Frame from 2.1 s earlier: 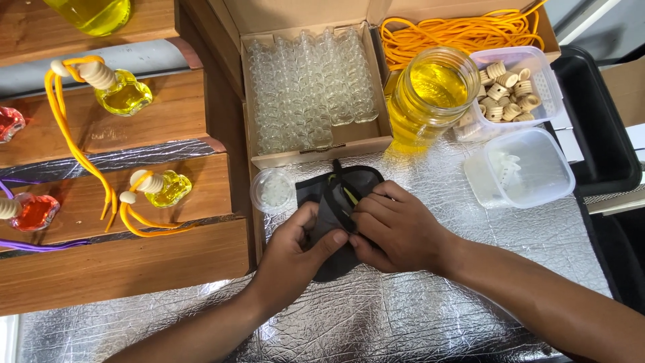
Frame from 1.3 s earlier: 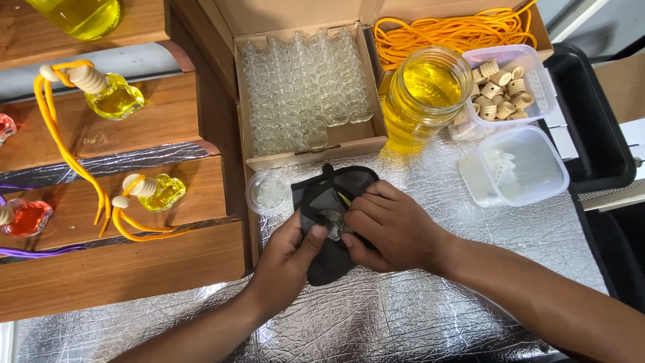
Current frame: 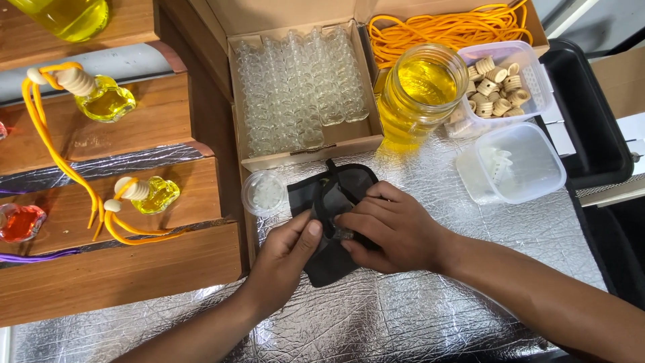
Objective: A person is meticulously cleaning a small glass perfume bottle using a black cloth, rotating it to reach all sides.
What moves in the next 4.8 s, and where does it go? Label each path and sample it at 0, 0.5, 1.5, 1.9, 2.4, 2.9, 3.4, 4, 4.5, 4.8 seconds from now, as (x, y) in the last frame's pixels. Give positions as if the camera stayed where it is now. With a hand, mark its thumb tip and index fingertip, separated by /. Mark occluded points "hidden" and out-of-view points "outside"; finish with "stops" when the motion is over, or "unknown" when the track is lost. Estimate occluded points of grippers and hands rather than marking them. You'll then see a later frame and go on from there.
small clear glass perfume bottle: (342, 231) (342, 217) (341, 229) (340, 240) (344, 238) (347, 229) (341, 234) (334, 222) (336, 219) (331, 224)
left hand: (317, 226)/(339, 229) (325, 228)/(346, 214) (329, 225)/(340, 221) (335, 238)/(336, 230) (337, 240)/(337, 234) (340, 247)/(346, 226) (329, 229)/(343, 210) (319, 218)/(333, 196) stops
right hand: (343, 241)/(340, 223) (349, 238)/(344, 231) (342, 247)/(351, 231) (337, 255)/(350, 243) (347, 251)/(354, 238) (355, 240)/(359, 229) (343, 248)/(347, 239) (335, 237)/(347, 233) (339, 230)/(348, 223) (339, 231)/(339, 221)

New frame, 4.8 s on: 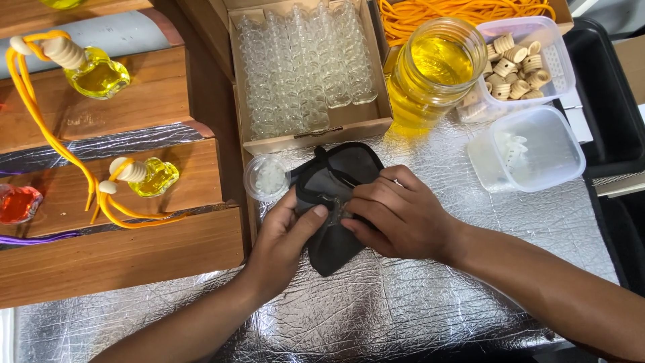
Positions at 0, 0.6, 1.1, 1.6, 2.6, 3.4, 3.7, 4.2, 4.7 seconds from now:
small clear glass perfume bottle: (337, 211) (342, 209) (347, 209) (351, 208) hidden (337, 205) (341, 208) (347, 215) hidden
left hand: (324, 204)/(337, 186) (339, 221)/(345, 192) (342, 224)/(344, 200) (347, 227)/(347, 207) (343, 221)/(347, 199) (331, 215)/(342, 190) (338, 219)/(343, 194) (334, 213)/(343, 192) (340, 224)/(342, 203)
right hand: (345, 219)/(345, 208) (349, 219)/(350, 204) (351, 223)/(347, 207) (357, 216)/(349, 204) (353, 219)/(345, 205) (348, 214)/(342, 204) (348, 218)/(344, 205) stops

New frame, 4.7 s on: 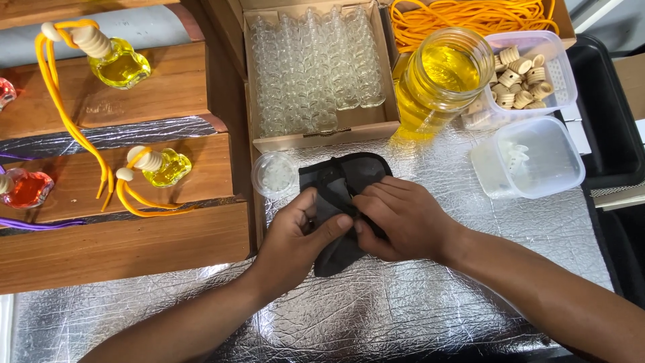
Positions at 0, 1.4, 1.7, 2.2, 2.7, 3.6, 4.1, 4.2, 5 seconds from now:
left hand: (345, 223)/(347, 202) (336, 210)/(350, 198) (353, 239)/(353, 208) (348, 229)/(355, 199) (330, 209)/(351, 210) (344, 215)/(356, 196) (343, 221)/(347, 191) (352, 232)/(348, 200) (353, 235)/(345, 206)
right hand: (355, 221)/(348, 206) (352, 225)/(348, 211) (356, 223)/(349, 211) (354, 223)/(349, 210) (353, 229)/(347, 215) (362, 233)/(364, 219) (364, 220)/(365, 207) (360, 222)/(363, 210) (358, 222)/(359, 214)

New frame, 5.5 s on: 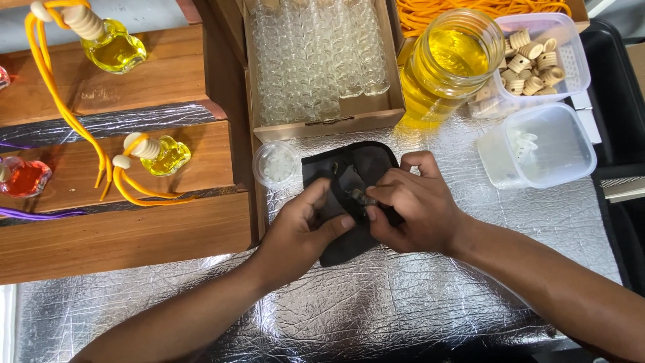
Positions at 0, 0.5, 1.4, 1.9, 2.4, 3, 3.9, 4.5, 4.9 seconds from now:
small clear glass perfume bottle: (362, 198) (363, 203) (353, 199) (351, 195) (348, 193) (344, 178) (348, 194) (347, 195) (344, 199)
left hand: (354, 222)/(358, 192) (346, 207)/(361, 191) (355, 219)/(357, 188) (341, 199)/(350, 184) (333, 189)/(347, 183) (330, 185)/(348, 172) (332, 189)/(349, 181) (333, 189)/(351, 175) (323, 182)/(350, 183)
right hand: (369, 207)/(368, 196) (368, 209)/(369, 200) (359, 211)/(356, 200) (360, 194)/(358, 185) (360, 191)/(351, 184) (358, 185)/(362, 181) (352, 196)/(358, 192) (356, 187)/(359, 197) (353, 189)/(356, 200)

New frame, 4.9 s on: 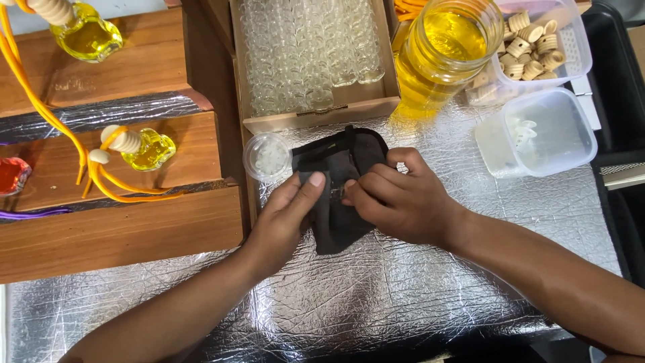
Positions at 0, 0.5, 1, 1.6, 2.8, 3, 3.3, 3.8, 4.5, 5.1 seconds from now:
small clear glass perfume bottle: (339, 192) (342, 189) (354, 200) (343, 200) hidden hidden hidden hidden (350, 202) (348, 184)
left hand: (317, 174)/(344, 174) (334, 192)/(343, 168) (321, 184)/(348, 191) (333, 189)/(348, 178) (340, 195)/(350, 175) (342, 195)/(350, 175) (339, 191)/(348, 172) (339, 192)/(349, 177) (332, 190)/(354, 181) (327, 185)/(344, 171)
right hand: (347, 181)/(351, 192) (345, 188)/(349, 186) (348, 206)/(354, 189) (350, 210)/(344, 194) (349, 203)/(355, 198) (350, 215)/(350, 215) (348, 199)/(352, 192) (348, 209)/(350, 208) (360, 214)/(358, 196) (367, 189)/(363, 175)

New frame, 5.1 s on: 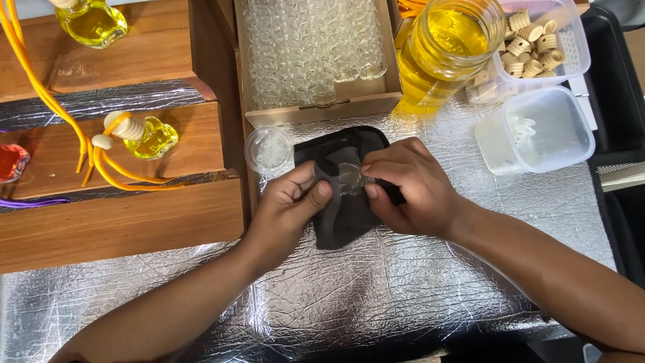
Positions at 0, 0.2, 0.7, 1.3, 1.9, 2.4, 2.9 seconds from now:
small clear glass perfume bottle: (350, 178) (347, 181) hidden hidden (351, 171) (379, 142) (368, 150)
black cleaning cloth: (343, 189) (343, 188) (342, 190) (340, 189) (348, 194) (360, 193) (359, 206)
left hand: (329, 179)/(346, 166) (314, 181)/(332, 176) (344, 191)/(343, 184) (339, 191)/(343, 173) (311, 171)/(330, 168) (350, 230)/(352, 155) (329, 216)/(359, 203)
right hand: (369, 184)/(365, 170) (367, 186)/(365, 175) (353, 197)/(357, 195) (350, 197)/(351, 191) (373, 172)/(367, 157) (406, 129)/(395, 129) (392, 130)/(381, 137)

